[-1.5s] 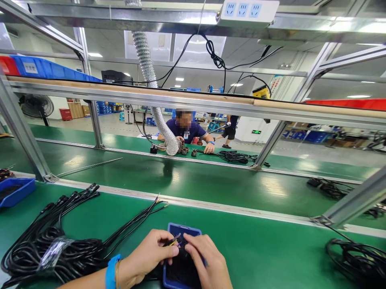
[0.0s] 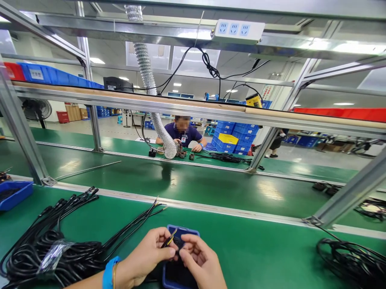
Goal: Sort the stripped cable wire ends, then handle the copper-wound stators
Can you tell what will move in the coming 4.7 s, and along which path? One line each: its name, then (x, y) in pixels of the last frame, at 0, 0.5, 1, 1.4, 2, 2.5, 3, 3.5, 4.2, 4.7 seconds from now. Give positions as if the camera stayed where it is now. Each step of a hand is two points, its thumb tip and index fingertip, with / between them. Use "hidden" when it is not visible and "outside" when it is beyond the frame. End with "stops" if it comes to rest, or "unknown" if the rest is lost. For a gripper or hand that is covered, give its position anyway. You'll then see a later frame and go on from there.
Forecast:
black cable with stripped wire ends: (168, 241) (168, 235) (174, 244) (173, 244) (172, 244) (172, 243) (174, 246) stops
left hand: (175, 254)/(171, 244) (176, 239)/(172, 238) (180, 251)/(175, 249) (179, 249)/(174, 251) (179, 251)/(174, 249) (178, 249)/(173, 251) (178, 253)/(173, 252) (179, 255)/(174, 254) stops
right hand: (186, 252)/(182, 243) (187, 254)/(175, 237) (187, 243)/(179, 244) (186, 241)/(184, 244) (182, 243)/(182, 246) (186, 240)/(182, 238) (189, 247)/(181, 249) (190, 250)/(181, 250) (189, 251)/(180, 251) (192, 248)/(183, 249)

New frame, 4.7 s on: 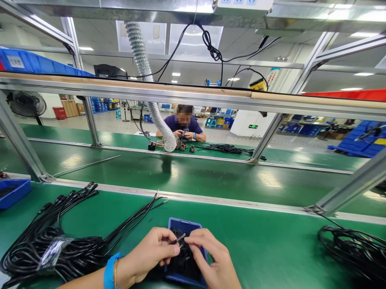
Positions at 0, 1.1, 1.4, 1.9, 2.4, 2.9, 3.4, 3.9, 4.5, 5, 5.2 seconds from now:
black cable with stripped wire ends: (174, 242) (174, 243) (174, 243) (173, 243) (175, 248) (183, 258) (184, 251) (181, 245) stops
left hand: (182, 251)/(176, 248) (182, 250)/(176, 253) (184, 252)/(176, 254) (181, 252)/(177, 251) (182, 255)/(172, 244) (180, 259)/(181, 265) (186, 253)/(182, 256) (182, 242)/(176, 247) stops
right hand: (193, 242)/(184, 243) (194, 238)/(199, 244) (190, 243)/(196, 251) (190, 246)/(191, 255) (178, 249)/(180, 248) (186, 248)/(183, 249) (187, 236)/(182, 241) (195, 238)/(188, 240) (195, 241)/(189, 242) (189, 244)/(184, 249) (194, 239)/(188, 242)

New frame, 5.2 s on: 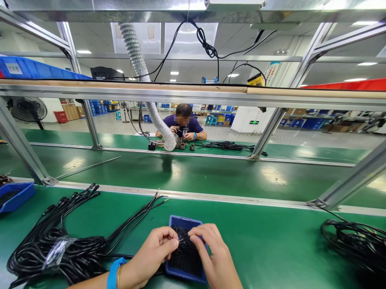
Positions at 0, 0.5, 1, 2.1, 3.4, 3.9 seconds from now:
black cable with stripped wire ends: (177, 242) (178, 245) (177, 245) (174, 244) (147, 287) (147, 287)
bunch of black cables with stripped wire ends: (145, 208) (145, 208) (145, 208) (145, 208) (149, 207) (177, 233)
left hand: (183, 241)/(177, 246) (183, 246)/(178, 248) (180, 247)/(176, 249) (177, 244)/(175, 242) (158, 211)/(151, 216) (188, 244)/(182, 240)
right hand: (193, 235)/(188, 239) (189, 236)/(184, 240) (190, 236)/(185, 228) (185, 244)/(177, 244) (186, 245)/(183, 247) (183, 234)/(180, 239)

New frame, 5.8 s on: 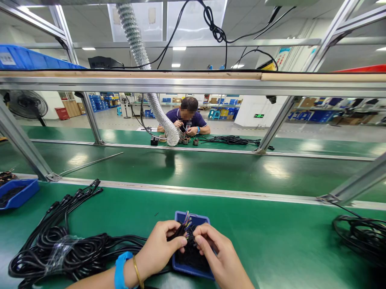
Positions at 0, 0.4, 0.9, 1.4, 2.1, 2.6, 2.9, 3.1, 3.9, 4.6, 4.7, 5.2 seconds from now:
left hand: (188, 242)/(187, 242) (187, 238)/(184, 241) (190, 241)/(185, 242) (189, 240)/(185, 242) (187, 243)/(185, 243) (187, 242)/(185, 241) (188, 237)/(184, 234) (188, 238)/(184, 235) (183, 239)/(180, 233) (189, 231)/(185, 237) (188, 231)/(185, 235) (190, 235)/(185, 239)
right hand: (195, 235)/(192, 242) (199, 228)/(196, 227) (203, 233)/(196, 230) (201, 242)/(190, 232) (199, 233)/(192, 232) (194, 237)/(186, 236) (199, 228)/(194, 231) (197, 231)/(192, 235) (186, 257)/(186, 260) (191, 233)/(186, 237) (194, 230)/(187, 231) (198, 233)/(191, 234)

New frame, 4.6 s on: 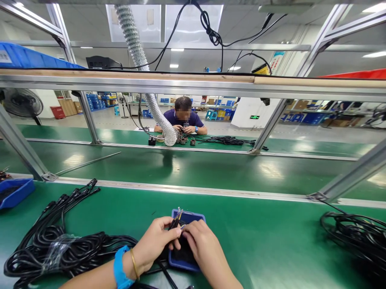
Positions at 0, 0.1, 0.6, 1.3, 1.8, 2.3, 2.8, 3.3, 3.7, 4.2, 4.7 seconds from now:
left hand: (185, 228)/(181, 234) (185, 228)/(181, 232) (186, 232)/(181, 236) (188, 234)/(181, 236) (186, 234)/(184, 234) (186, 236)/(181, 236) (184, 238)/(180, 237) (182, 239)/(179, 235) (181, 242)/(177, 235) (186, 231)/(181, 236) (178, 234)/(176, 235)
right hand: (187, 231)/(182, 234) (191, 228)/(184, 228) (194, 230)/(187, 231) (190, 234)/(184, 233) (191, 232)/(190, 226) (191, 234)/(183, 234) (188, 230)/(189, 228) (186, 237)/(182, 235) (185, 248)/(184, 252) (187, 237)/(182, 241) (191, 227)/(187, 227)

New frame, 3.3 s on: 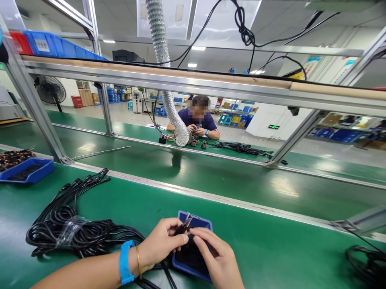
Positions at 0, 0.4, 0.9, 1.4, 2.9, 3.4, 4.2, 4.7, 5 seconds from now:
left hand: (189, 241)/(185, 236) (188, 244)/(184, 236) (194, 234)/(187, 237) (185, 235)/(182, 236) (196, 236)/(187, 239) (196, 237)/(188, 240) (196, 241)/(186, 241) (189, 234)/(186, 231) (192, 232)/(190, 232)
right hand: (193, 239)/(188, 236) (191, 250)/(189, 254) (190, 239)/(185, 243) (199, 231)/(194, 230) (199, 233)/(193, 233) (198, 236)/(187, 229) (195, 234)/(186, 233) (194, 258)/(189, 265) (194, 241)/(187, 236)

